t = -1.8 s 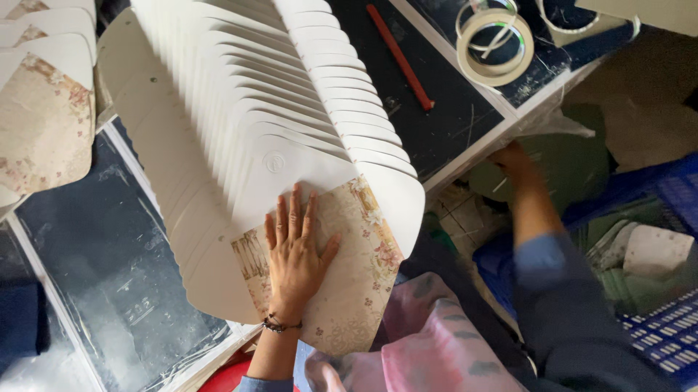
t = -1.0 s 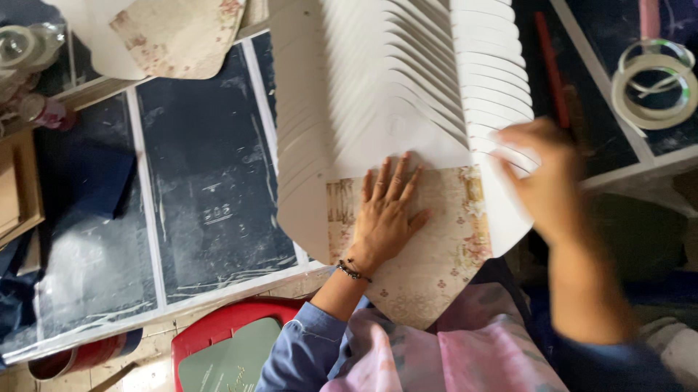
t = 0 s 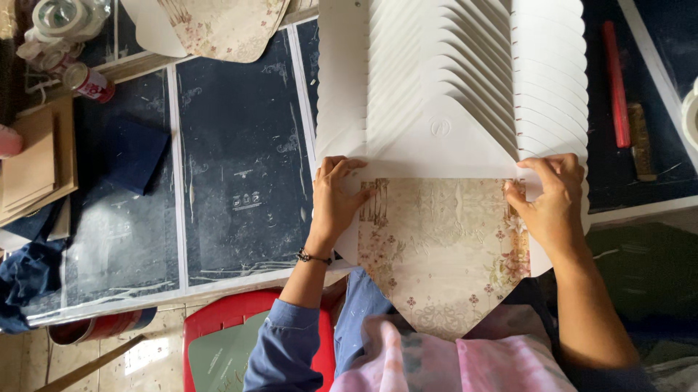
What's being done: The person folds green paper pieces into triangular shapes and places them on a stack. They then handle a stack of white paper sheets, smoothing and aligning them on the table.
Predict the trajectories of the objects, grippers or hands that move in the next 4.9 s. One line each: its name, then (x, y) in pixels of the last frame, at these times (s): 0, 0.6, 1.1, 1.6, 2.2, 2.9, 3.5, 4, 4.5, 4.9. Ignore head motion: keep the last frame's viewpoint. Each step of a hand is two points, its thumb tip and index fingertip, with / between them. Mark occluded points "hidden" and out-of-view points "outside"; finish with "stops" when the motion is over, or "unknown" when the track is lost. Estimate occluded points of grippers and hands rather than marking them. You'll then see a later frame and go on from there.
green envelope with floral lining: (442, 221) (444, 222) (448, 227) (450, 230) (447, 231) (449, 233) (453, 229) (450, 228) (448, 234) (199, 157)
green envelope with floral lining: hidden hidden hidden hidden hidden hidden (446, 166) (446, 166) (446, 166) (441, 212)
left hand: (375, 197)/(365, 170) (367, 208)/(369, 177) (341, 218)/(327, 197) (431, 253)/(407, 206) (427, 255)/(406, 208) (414, 197)/(401, 148) (457, 254)/(469, 201) (448, 229)/(440, 183) (421, 235)/(408, 182) (191, 218)/(180, 221)
right hand: (512, 190)/(520, 172) (518, 201)/(521, 180) (558, 234)/(591, 216) (471, 246)/(493, 215) (470, 249)/(485, 214) (423, 284)/(420, 231) (437, 309)/(431, 252) (419, 238)/(445, 181) (511, 209)/(510, 195) (579, 221)/(593, 232)

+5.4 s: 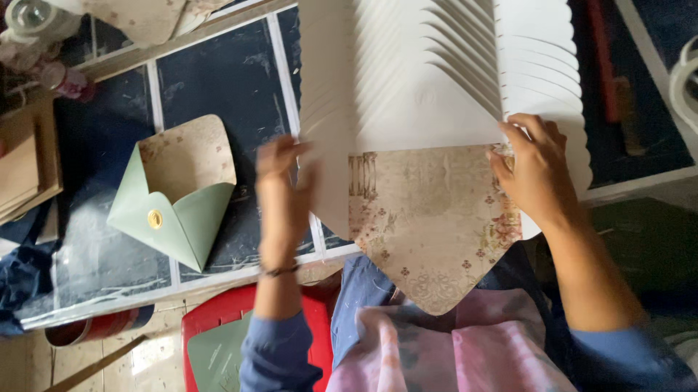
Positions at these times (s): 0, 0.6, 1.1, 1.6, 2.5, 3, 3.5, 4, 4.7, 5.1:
green envelope with floral lining: (432, 196) (434, 206) (435, 209) (437, 215) (431, 215) (436, 213) (443, 205) (437, 198) (436, 217) (157, 140)
green envelope with floral lining: hidden hidden hidden hidden hidden hidden (429, 146) (429, 146) (429, 146) (430, 190)
left hand: (313, 171)/(312, 151) (368, 177)/(354, 156) (363, 187)/(358, 169) (341, 215)/(332, 191) (408, 239)/(390, 194) (391, 209)/(382, 182) (445, 239)/(458, 167) (433, 220)/(444, 183) (411, 221)/(407, 167) (151, 198)/(141, 222)
right hand: (494, 161)/(501, 132) (496, 166)/(510, 150) (499, 171)/(506, 159) (533, 215)/(549, 202) (456, 236)/(474, 190) (414, 270)/(408, 212) (415, 272)/(414, 217) (402, 204)/(422, 156) (465, 196)/(485, 150) (560, 192)/(569, 202)

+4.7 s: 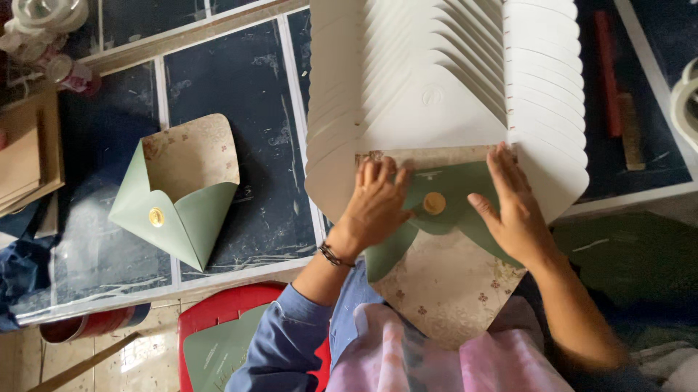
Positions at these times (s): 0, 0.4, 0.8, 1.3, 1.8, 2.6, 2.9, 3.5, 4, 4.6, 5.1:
green envelope with floral lining: (438, 223) (164, 138) (149, 169) (156, 169) stops
green envelope with floral lining: (432, 156) (431, 196) (433, 212) (433, 212) (435, 213) (429, 217) (429, 216) (436, 217) stops
left hand: (412, 226)/(410, 173) (155, 195)/(145, 219) (191, 203)/(154, 202) (374, 182)/(360, 160) (375, 182)/(361, 162) (409, 240)/(386, 185) (415, 235)/(395, 189) (406, 232)/(395, 190) (413, 164)/(408, 136) (438, 221)/(451, 197) (410, 207)/(390, 162)
right hand: (468, 204)/(489, 159) (560, 202)/(568, 212) (557, 238)/(596, 232) (499, 176)/(512, 157) (500, 177)/(508, 166) (468, 231)/(485, 199) (457, 229)/(479, 197) (425, 265)/(412, 202) (415, 276)/(407, 218) (446, 217)/(444, 187) (455, 211)/(485, 159)

